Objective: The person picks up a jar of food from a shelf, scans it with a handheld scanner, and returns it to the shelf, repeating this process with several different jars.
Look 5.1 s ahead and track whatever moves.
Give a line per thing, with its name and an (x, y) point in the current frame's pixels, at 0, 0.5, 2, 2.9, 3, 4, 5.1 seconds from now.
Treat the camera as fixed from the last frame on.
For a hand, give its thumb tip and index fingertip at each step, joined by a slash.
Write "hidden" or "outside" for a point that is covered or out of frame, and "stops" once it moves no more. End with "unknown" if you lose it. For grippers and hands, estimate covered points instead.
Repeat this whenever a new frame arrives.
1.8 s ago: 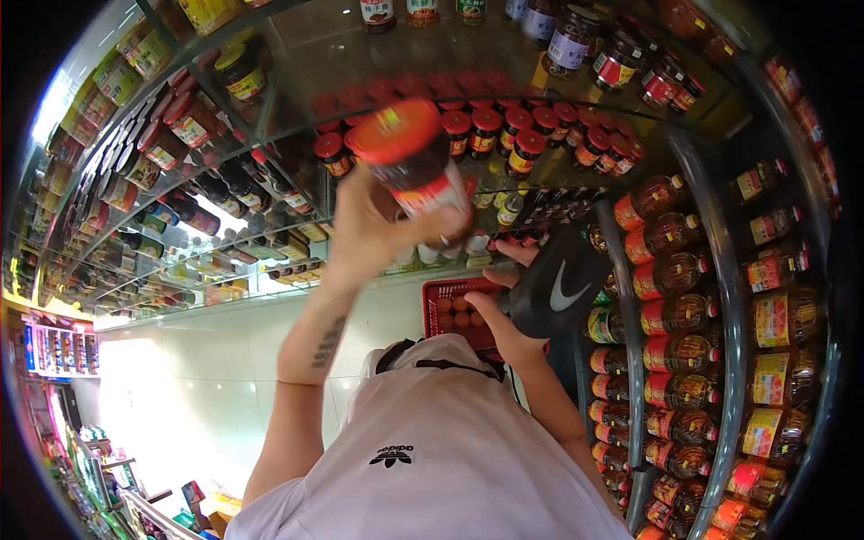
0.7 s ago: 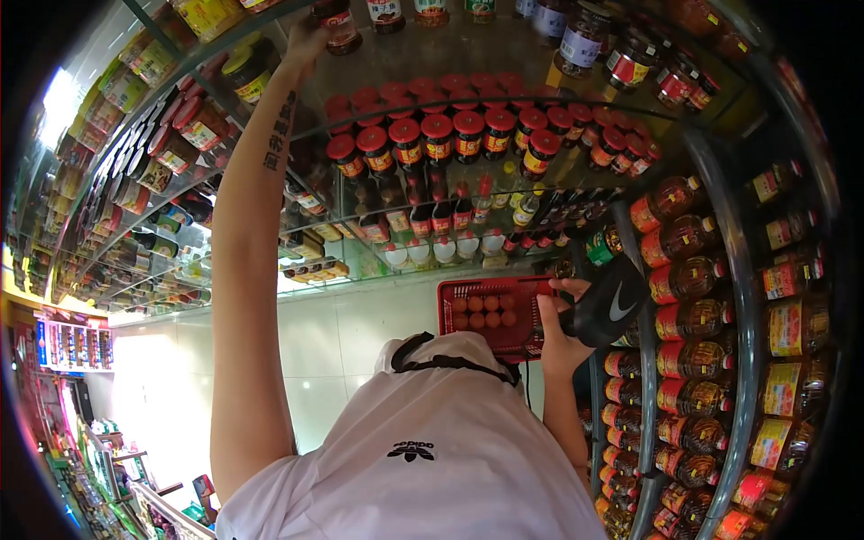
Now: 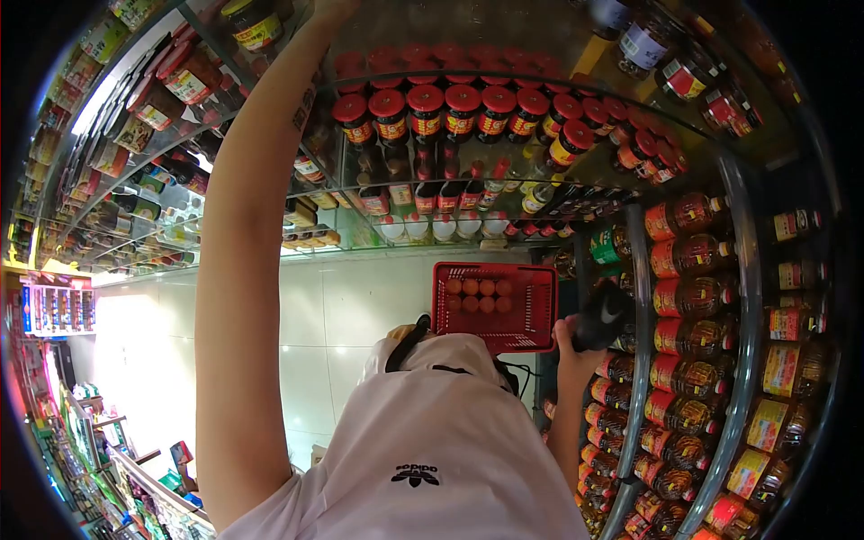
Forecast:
black handheld barcode scanner: (603, 316) (537, 329) (528, 374) (523, 378) (523, 378) (522, 377) (530, 371)
right hand: (562, 324)/(582, 314) (521, 343)/(534, 335) (511, 383)/(523, 387) stops

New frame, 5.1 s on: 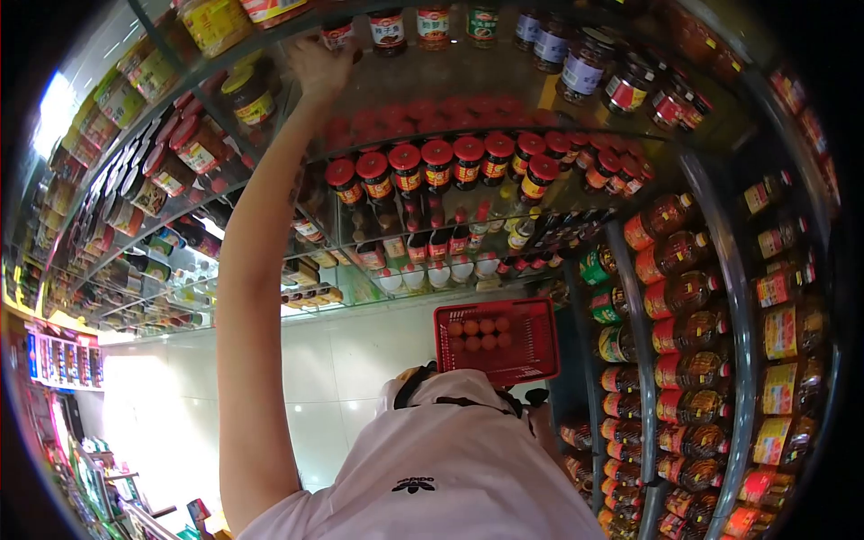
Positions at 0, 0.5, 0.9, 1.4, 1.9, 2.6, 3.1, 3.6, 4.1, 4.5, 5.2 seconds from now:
black handheld barcode scanner: (537, 397) (535, 423) (528, 441) (531, 443) (524, 437) (582, 319) (603, 319) (595, 316) (579, 316) (559, 307) (556, 292)
red-lidded jar with white label: (504, 340) (504, 340) (504, 340) (503, 338) (503, 342) (532, 303) (535, 295) (540, 307) (518, 308) (512, 297) (507, 276)
left hand: (358, 44)/(307, 38) (476, 281)/(471, 264) (498, 343)/(505, 334) (506, 340)/(511, 334) (508, 343)/(511, 341) (538, 286)/(536, 264) (558, 269)/(538, 245) (547, 293)/(542, 239) (545, 318)/(508, 256) (521, 291)/(490, 239) (515, 261)/(506, 220)
right hand: (522, 406)/(531, 409) (521, 430)/(530, 432) (515, 447)/(523, 450) (519, 449)/(529, 450) (512, 442)/(521, 444) (559, 342)/(566, 327) (534, 356)/(563, 310) (591, 358)/(558, 315) (516, 368)/(546, 311) (529, 351)/(536, 303) (537, 314)/(533, 286)

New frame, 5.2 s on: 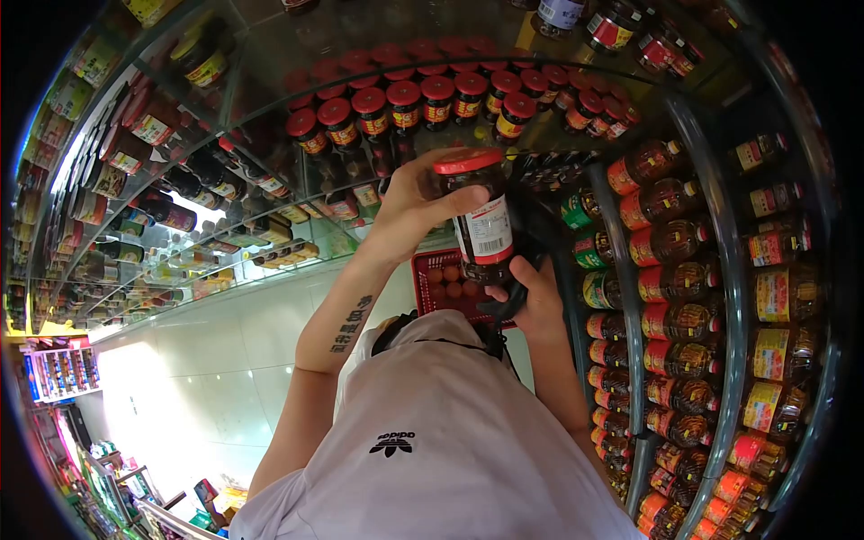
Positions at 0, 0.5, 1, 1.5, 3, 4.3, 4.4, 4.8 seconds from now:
black handheld barcode scanner: (535, 232) (526, 223) (527, 226) (522, 233) (524, 240) (585, 246) (596, 253) (609, 270)
red-lidded jar with white label: (479, 216) (470, 210) (471, 214) (470, 221) (464, 221) (412, 53) (396, 32) (357, 4)
left hand: (486, 197)/(475, 154) (481, 187)/(460, 158) (484, 191)/(460, 163) (480, 192)/(463, 165) (469, 199)/(471, 158) (439, 83)/(418, 44) (420, 56)/(401, 24) outside
right hand: (514, 256)/(509, 226) (521, 247)/(496, 224) (517, 252)/(498, 227) (510, 259)/(494, 235) (518, 259)/(502, 237) (501, 269)/(546, 214) (509, 273)/(552, 222) (529, 282)/(568, 244)

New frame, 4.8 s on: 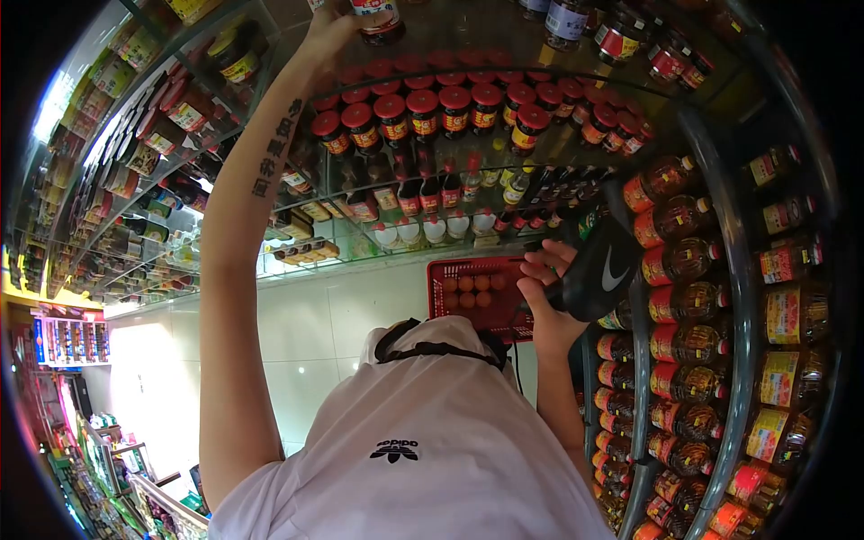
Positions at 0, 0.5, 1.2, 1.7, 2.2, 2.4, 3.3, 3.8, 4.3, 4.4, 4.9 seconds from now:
black handheld barcode scanner: (601, 270) (597, 270) (581, 274) (570, 268) (559, 267) (555, 268) (528, 343) (513, 385) (526, 364) (538, 352) (586, 285)
red-lidded jar with white label: (375, 16) (375, 18) (374, 20) hidden hidden hidden hidden hidden hidden hidden outside
red-lidded jar with white label: (498, 282) (498, 282) (498, 282) (498, 282) (498, 282) (498, 282) (498, 282) (501, 277) (509, 279) (519, 277) (530, 248)
right hand: (520, 278)/(561, 243) (522, 277)/(554, 245) (517, 283)/(547, 256) (509, 281)/(543, 253) (500, 282)/(531, 254) (499, 283)/(527, 256) (514, 358)/(527, 355) (501, 392)/(512, 391) (512, 370)/(521, 370) (521, 357)/(527, 358) (542, 305)/(565, 280)

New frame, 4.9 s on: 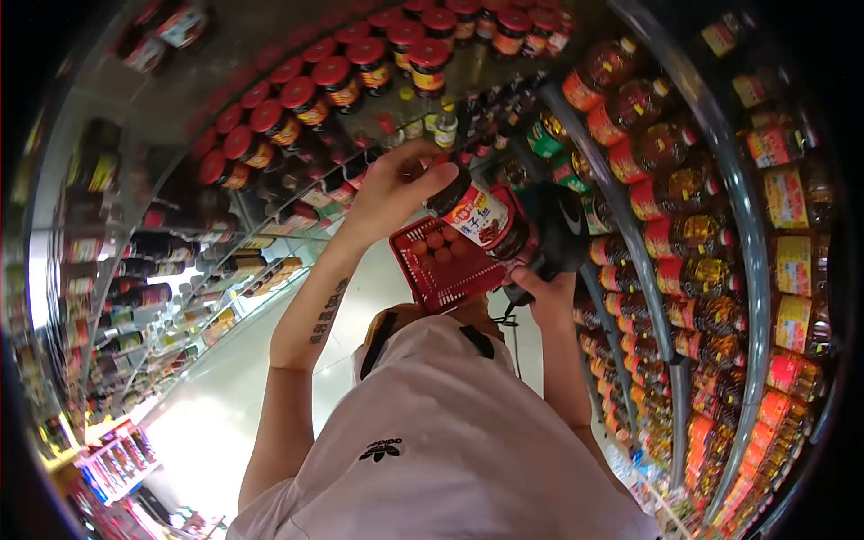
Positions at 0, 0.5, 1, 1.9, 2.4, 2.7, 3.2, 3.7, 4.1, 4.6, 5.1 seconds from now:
black handheld barcode scanner: (556, 229) (525, 236) (467, 240) (418, 307) (486, 212) (507, 212) (525, 230) (545, 232) (547, 227) (540, 225) (532, 229)
red-lidded jar with white label: (475, 213) (422, 261) (368, 258) (316, 196) (347, 263) (353, 236) (209, 124) (169, 50) (175, 47) (182, 46) (184, 50)
left hand: (452, 174)/(443, 163) (404, 276)/(392, 181) (333, 250)/(357, 169) (350, 169)/(287, 145) (355, 284)/(333, 148) (357, 283)/(332, 131) (280, 154)/(232, 79) (195, 52)/(179, 35) (192, 50)/(183, 31) (216, 63)/(189, 55) (210, 47)/(185, 44)
right hand: (513, 272)/(530, 230) (486, 300)/(487, 235) (455, 301)/(437, 234) (416, 378)/(411, 318) (436, 302)/(444, 208) (410, 304)/(432, 202) (417, 281)/(466, 186) (455, 265)/(489, 208) (463, 257)/(499, 205) (469, 256)/(502, 207) unknown

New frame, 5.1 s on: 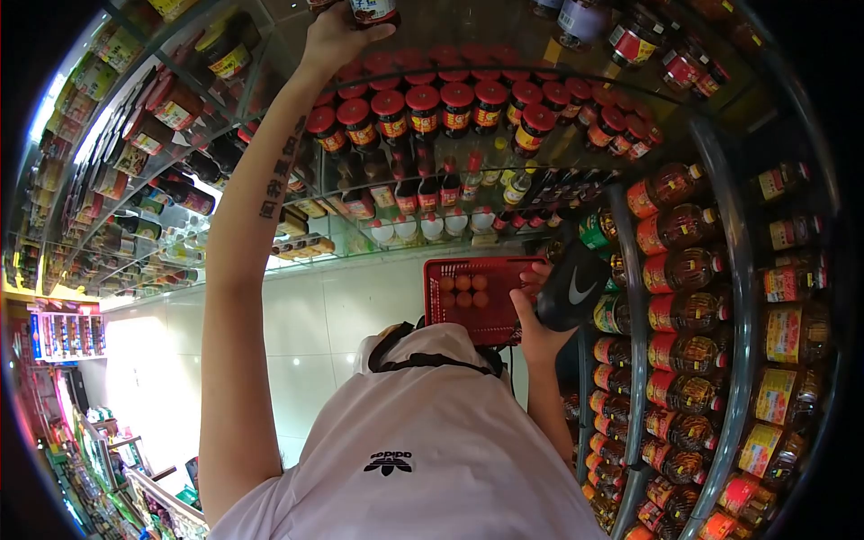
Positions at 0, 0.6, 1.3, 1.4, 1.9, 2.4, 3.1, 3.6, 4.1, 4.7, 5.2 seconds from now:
black handheld barcode scanner: (576, 286) (567, 288) (559, 291) (559, 290) (564, 293) (519, 371) (510, 383) (588, 305) (576, 269) (517, 238) (501, 281)
red-lidded jar with white label: (481, 300) (481, 300) (481, 300) (481, 300) (481, 300) (481, 300) (494, 297) (535, 277) (499, 238) (396, 192) (388, 196)
left hand: (395, 22)/(370, 4) (392, 22)/(370, 7) (395, 21)/outside (394, 21)/outside (408, 112)/(381, 103) (475, 310)/(482, 300) (493, 304)/(502, 298) (520, 260)/(526, 240) (499, 247)/(495, 194) (394, 196)/(390, 144) (371, 190)/(385, 155)

